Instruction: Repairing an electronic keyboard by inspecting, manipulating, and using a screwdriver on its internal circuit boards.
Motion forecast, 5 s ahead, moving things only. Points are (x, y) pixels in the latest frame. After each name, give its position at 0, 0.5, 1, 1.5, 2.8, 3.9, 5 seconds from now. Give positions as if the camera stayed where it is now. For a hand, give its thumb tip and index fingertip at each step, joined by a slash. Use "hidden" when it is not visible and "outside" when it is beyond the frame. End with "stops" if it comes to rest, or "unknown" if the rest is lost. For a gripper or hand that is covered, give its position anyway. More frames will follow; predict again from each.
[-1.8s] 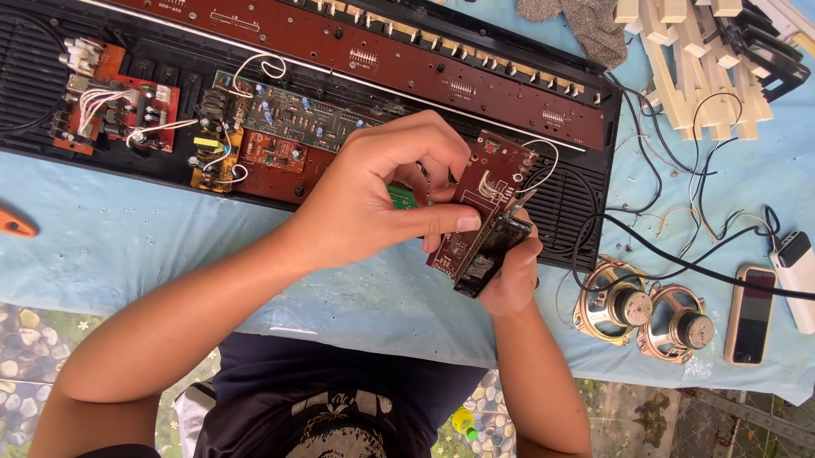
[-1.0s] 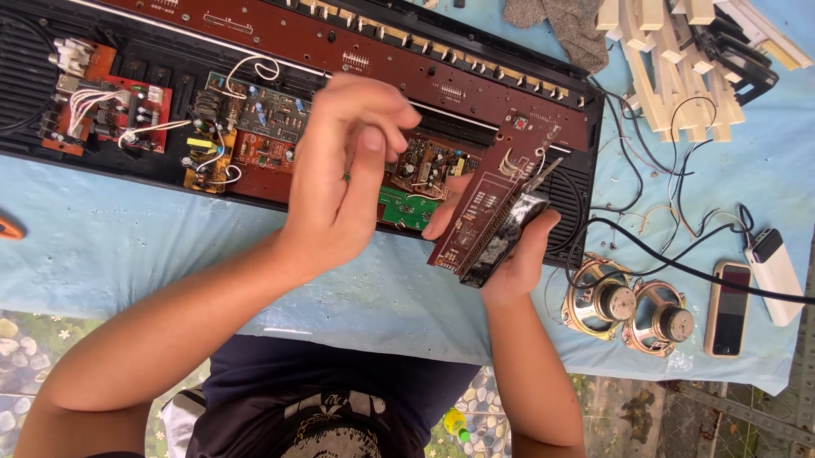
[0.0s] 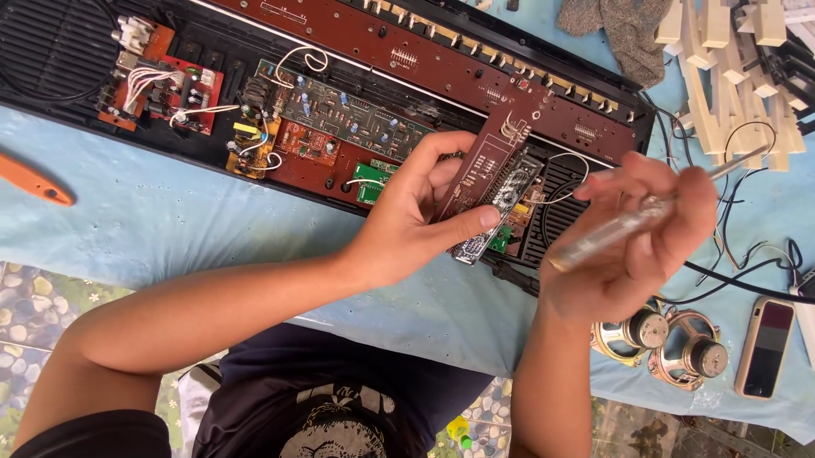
maroon circuit board with black display: (497, 174) (457, 177) (456, 179) (443, 173) (445, 181) (481, 192) (443, 169)
clear-handled screwdriver: (656, 211) (606, 252) (504, 306) (482, 282) (487, 270) (540, 266) (468, 270)
left hand: (490, 223)/(483, 149) (483, 214)/(484, 152) (419, 172)/(494, 180) (403, 165)/(486, 160) (405, 170)/(483, 128) (453, 181)/(515, 172) (409, 165)/(486, 158)
right hand: (639, 220)/(694, 170) (602, 249)/(602, 224) (589, 362)/(522, 316) (478, 303)/(504, 276) (506, 300)/(503, 276) (545, 284)/(559, 256) (466, 291)/(483, 266)

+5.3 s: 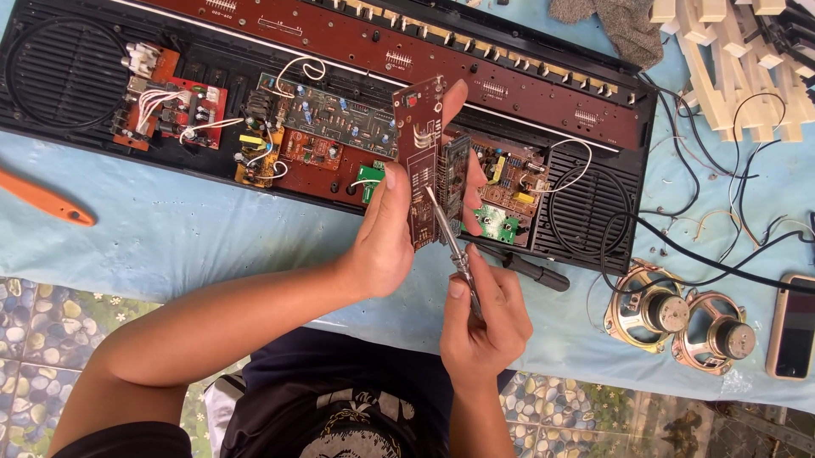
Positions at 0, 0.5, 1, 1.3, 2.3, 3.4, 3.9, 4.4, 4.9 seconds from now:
maroon circuit board with black display: (427, 165) (432, 180) (431, 171) (451, 168) (501, 172) (521, 183) (518, 184) (510, 181) (509, 174)
clear-handled screwdriver: (458, 258) (452, 262) (455, 261) (558, 258) (541, 146) (565, 165) (558, 164) (548, 154) (543, 139)
left hand: (394, 167)/(462, 122) (400, 190)/(457, 107) (409, 182)/(448, 108) (417, 165)/(475, 113) (475, 140)/(471, 80) (497, 172)/(499, 166) (480, 177)/(488, 178) (484, 170)/(482, 167) (482, 164)/(484, 160)
right hand: (457, 279)/(472, 252) (456, 286)/(465, 256) (469, 286)/(456, 255) (551, 268)/(543, 245) (547, 201)/(493, 153) (563, 215)/(511, 178) (551, 215)/(511, 183) (547, 205)/(509, 170) (544, 190)/(504, 164)

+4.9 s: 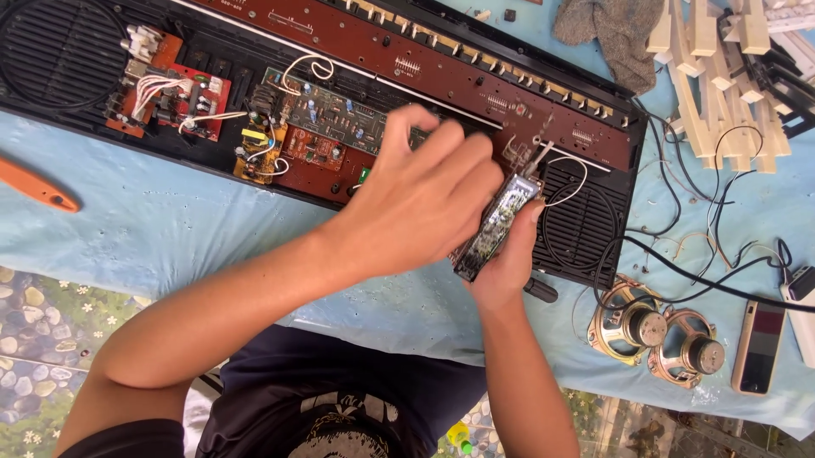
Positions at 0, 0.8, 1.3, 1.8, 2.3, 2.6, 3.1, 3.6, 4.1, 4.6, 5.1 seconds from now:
clear-handled screwdriver: (536, 160) (525, 155) (527, 159) (521, 160) (522, 160) (521, 167) (535, 174) (530, 175) (522, 167) (522, 166) (530, 165)
left hand: (481, 185)/(484, 182) (482, 187)/(480, 180) (484, 187)/(483, 179) (479, 190)/(478, 181) (476, 195)/(477, 191) (474, 200)/(478, 194) (479, 208)/(483, 202) (470, 197)/(475, 192) (474, 188)/(473, 187) (472, 193)/(470, 192) (469, 198)/(469, 197)
right hand: (534, 209)/(496, 181) (532, 210)/(492, 181) (532, 208)/(492, 180) (526, 208)/(488, 175) (529, 212)/(491, 179) (531, 214)/(494, 181) (543, 224)/(503, 195) (537, 226)/(497, 194) (528, 217)/(489, 182) stops

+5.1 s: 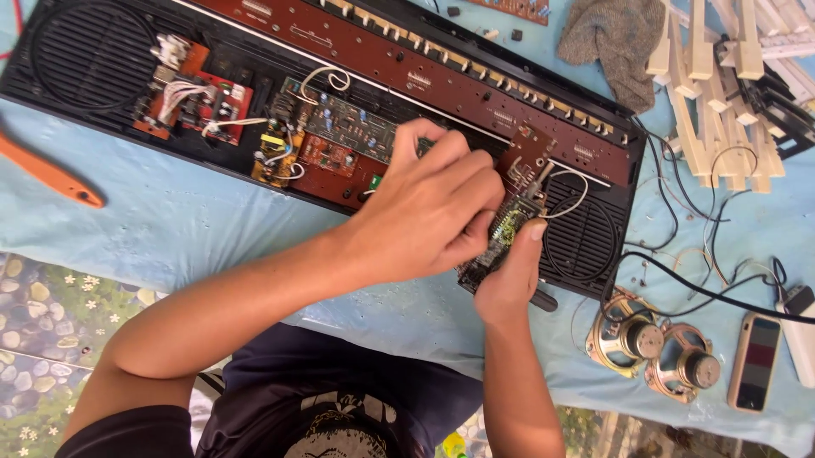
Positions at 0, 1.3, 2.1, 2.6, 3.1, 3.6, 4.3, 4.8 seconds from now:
maroon circuit board with black display: (512, 210) (549, 235) (571, 244) (564, 250) (548, 240) (536, 233) (528, 230) (527, 227)
clear-handled screwdriver: (540, 181) (606, 204) (625, 229) (597, 234) (568, 218) (552, 209) (550, 207) (554, 203)
left hand: (483, 208)/(484, 207) (486, 189)/(475, 191) (524, 102)/(540, 99) (544, 263)/(558, 254) (544, 246)/(552, 247) (528, 241)/(537, 241) (511, 232)/(518, 231) (515, 237)/(526, 234)
right hand: (539, 229)/(499, 197) (605, 243)/(525, 206) (622, 268)/(532, 237) (590, 276)/(569, 238) (571, 263)/(540, 224) (557, 254)/(522, 216) (557, 252)/(512, 218) (555, 247)/(514, 206)

